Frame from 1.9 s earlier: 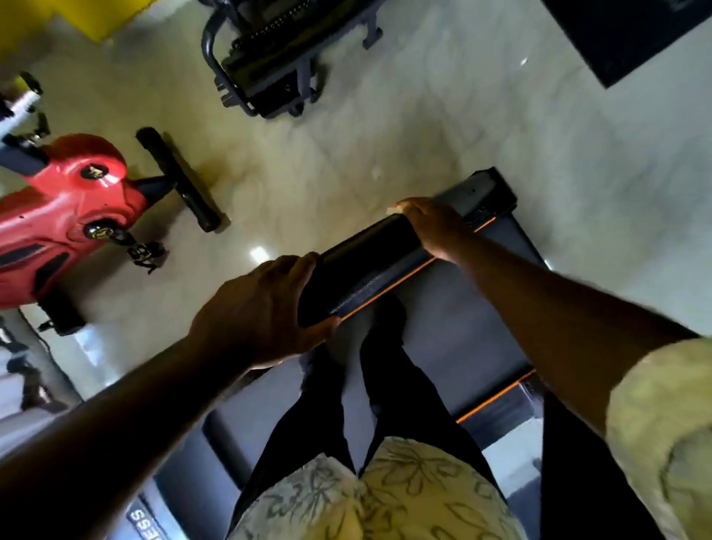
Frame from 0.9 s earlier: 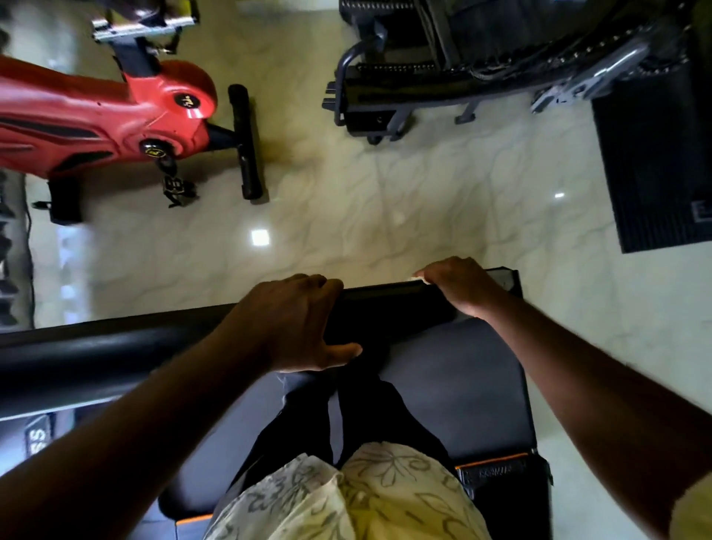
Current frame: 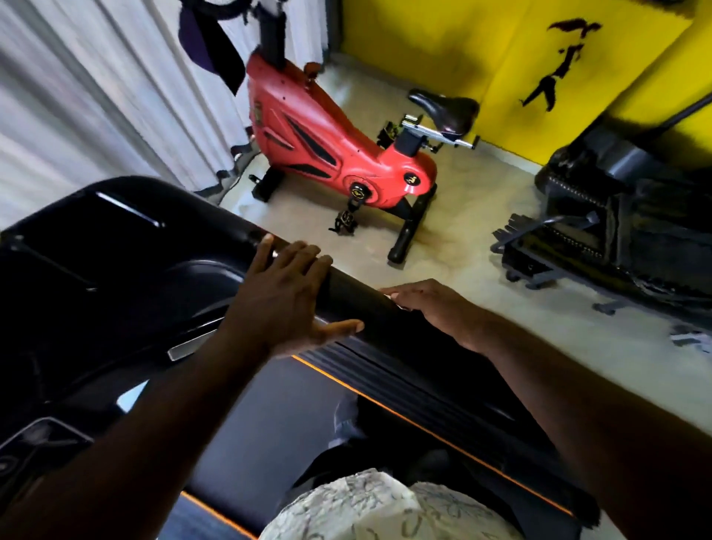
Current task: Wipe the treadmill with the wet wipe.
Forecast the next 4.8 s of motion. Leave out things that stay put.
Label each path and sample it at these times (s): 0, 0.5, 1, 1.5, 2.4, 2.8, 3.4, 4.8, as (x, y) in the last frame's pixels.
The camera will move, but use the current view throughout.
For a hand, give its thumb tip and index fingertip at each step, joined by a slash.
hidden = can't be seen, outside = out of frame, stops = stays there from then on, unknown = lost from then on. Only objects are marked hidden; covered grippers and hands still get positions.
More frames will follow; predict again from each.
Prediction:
white wet wipe: (392, 297) (264, 229) (291, 292) (259, 256) (178, 216) (95, 183) (215, 217) (212, 316)
left hand: (361, 322)/(324, 263) (270, 336)/(211, 274) (268, 358)/(215, 306) (261, 355)/(220, 302) (163, 291)/(99, 250) (183, 297)/(104, 251) (182, 297)/(102, 252) (136, 504)/outside
right hand: (393, 297)/(376, 298) (273, 235)/(262, 225) (326, 318)/(283, 316) (262, 308)/(232, 273) (175, 306)/(166, 225) (89, 236)/(101, 177) (209, 259)/(211, 199) (220, 339)/(203, 313)

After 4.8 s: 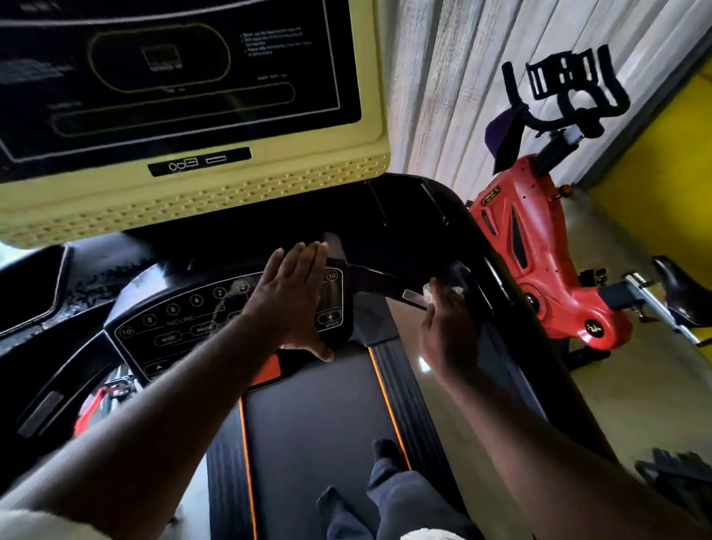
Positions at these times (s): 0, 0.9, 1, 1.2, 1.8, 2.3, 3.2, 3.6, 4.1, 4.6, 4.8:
white wet wipe: (442, 293) (387, 274) (436, 293) (416, 289) (254, 241) (187, 261) (106, 274) (87, 262) (73, 255) (228, 233) (115, 276)
left hand: (338, 356)/(318, 241) (345, 355)/(317, 235) (347, 353)/(318, 235) (345, 353)/(317, 237) (204, 330)/(147, 278) (142, 360)/(106, 320) (77, 334)/(78, 349) (73, 336)/(65, 332) (75, 338)/(44, 326) (80, 338)/(79, 307) (81, 332)/(79, 304)
right hand: (437, 310)/(435, 287) (403, 286)/(394, 269) (440, 308)/(432, 284) (419, 309)/(405, 287) (229, 256)/(241, 265) (179, 260)/(179, 257) (112, 289)/(96, 295) (60, 307)/(75, 263) (36, 294)/(79, 250) (174, 254)/(235, 240) (55, 329)/(122, 291)

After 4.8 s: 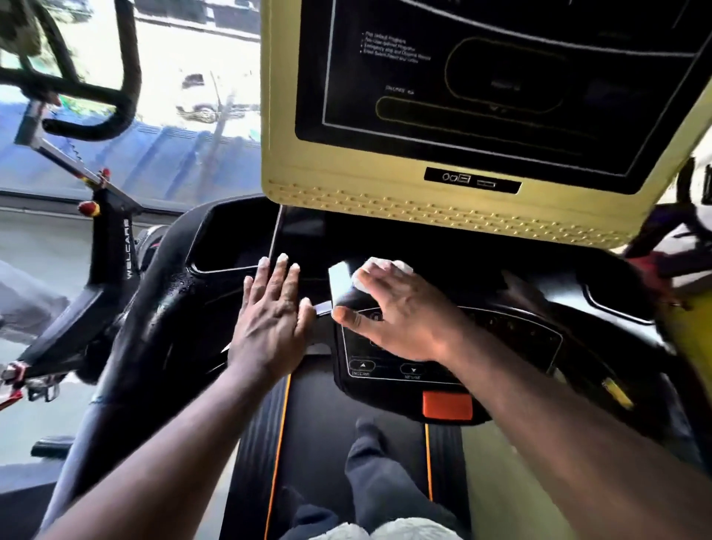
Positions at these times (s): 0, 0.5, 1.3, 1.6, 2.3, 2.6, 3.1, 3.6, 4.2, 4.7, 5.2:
white wet wipe: (380, 271) (363, 289) (349, 227) (282, 212) (174, 300) (113, 341) (110, 374) (108, 364) (112, 284) (141, 280) (142, 262)
left hand: (306, 303)/(293, 268) (304, 304)/(296, 261) (307, 303)/(296, 263) (253, 330)/(243, 308) (149, 388)/(84, 379) (157, 418)/(62, 414) (156, 415)/(73, 423) (156, 414)/(68, 413) (161, 413)/(70, 412) (158, 408)/(74, 375) (144, 388)/(86, 366)
right hand: (339, 309)/(356, 279) (319, 339)/(350, 295) (339, 252)/(333, 224) (269, 233)/(275, 212) (183, 296)/(151, 290) (120, 349)/(106, 325) (138, 431)/(104, 355) (155, 442)/(100, 362) (106, 395)/(96, 306) (129, 404)/(120, 301) (119, 355)/(135, 264)

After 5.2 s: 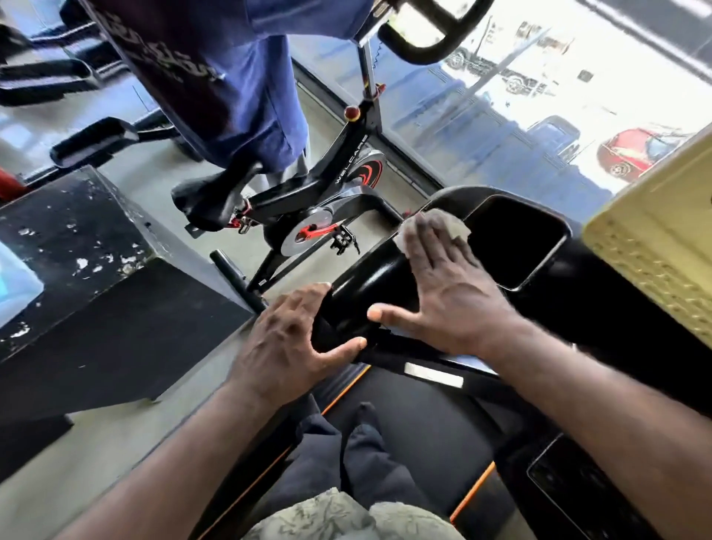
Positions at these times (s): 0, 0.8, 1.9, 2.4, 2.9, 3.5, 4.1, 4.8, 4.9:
white wet wipe: (432, 228) (448, 188) (545, 189) (521, 203) (510, 229) (497, 240) (483, 245) (464, 251) (458, 253)
left hand: (365, 338)/(327, 276) (376, 339)/(351, 252) (458, 288)/(411, 204) (453, 301)/(433, 198) (455, 301)/(441, 200) stops
right hand: (371, 301)/(413, 218) (391, 217)/(418, 194) (495, 199)/(532, 186) (533, 232)/(513, 192) (494, 254)/(482, 254) (512, 275)/(508, 279) (503, 266)/(501, 273) (463, 258)/(458, 258) (455, 258)/(452, 261)

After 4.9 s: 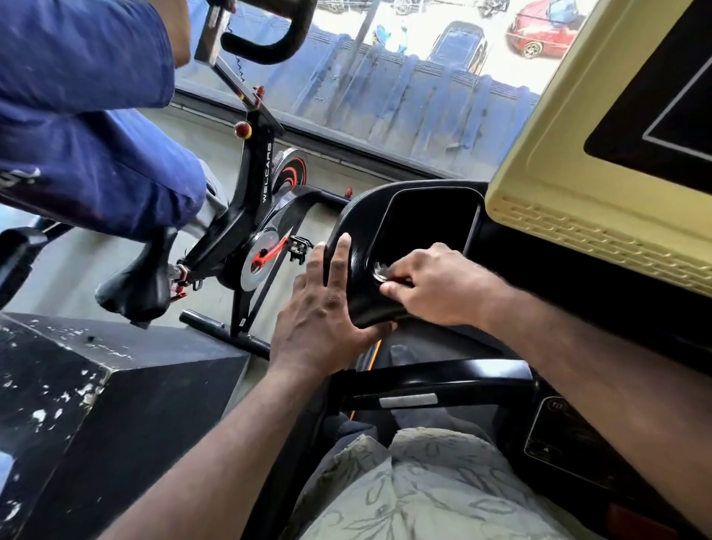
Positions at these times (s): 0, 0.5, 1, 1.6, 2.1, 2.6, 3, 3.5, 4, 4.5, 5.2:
white wet wipe: (382, 273) (388, 271) (395, 270) hidden hidden hidden hidden (405, 261) hidden hidden (456, 307)
left hand: (398, 322)/(342, 230) (394, 323)/(341, 231) (393, 324)/(337, 230) (392, 328)/(335, 236) (402, 331)/(340, 236) (406, 334)/(345, 236) (404, 331)/(347, 235) (403, 329)/(347, 234) (404, 328)/(347, 233) (405, 330)/(351, 235) (363, 379)/(302, 297)
right hand: (379, 282)/(380, 281) (427, 334)/(440, 295) (404, 275)/(412, 272) (417, 256)/(411, 262) (435, 231)/(433, 231) (413, 262)/(398, 257) (421, 262)/(421, 255) (424, 249)/(419, 259) (421, 246)/(430, 264) (424, 256)/(422, 250) (478, 313)/(465, 308)

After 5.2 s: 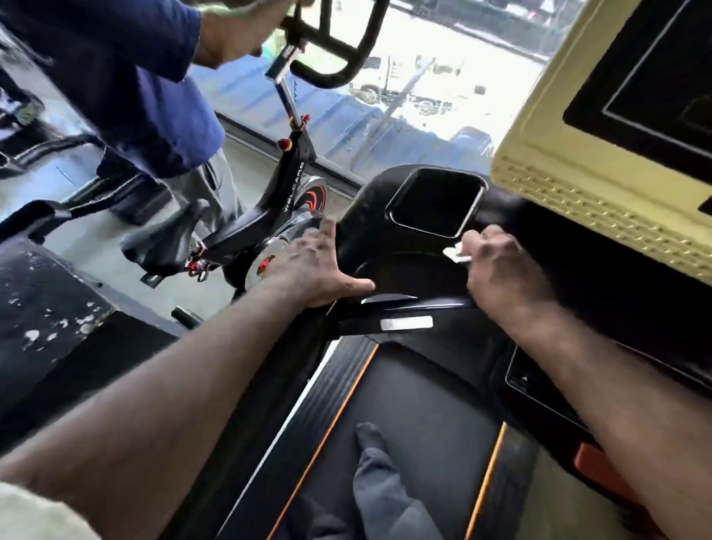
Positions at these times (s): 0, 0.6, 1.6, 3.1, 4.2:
white wet wipe: (457, 253) (341, 294) (275, 301) (229, 340) (246, 328)
left hand: (372, 292)/(330, 225) (278, 398)/(231, 343) (272, 393)/(223, 352) outside/(111, 487) outside/(121, 485)
right hand: (475, 257)/(465, 254) (358, 309)/(347, 305) (327, 305)/(272, 294) (260, 346)/(231, 342) (180, 459)/(235, 360)

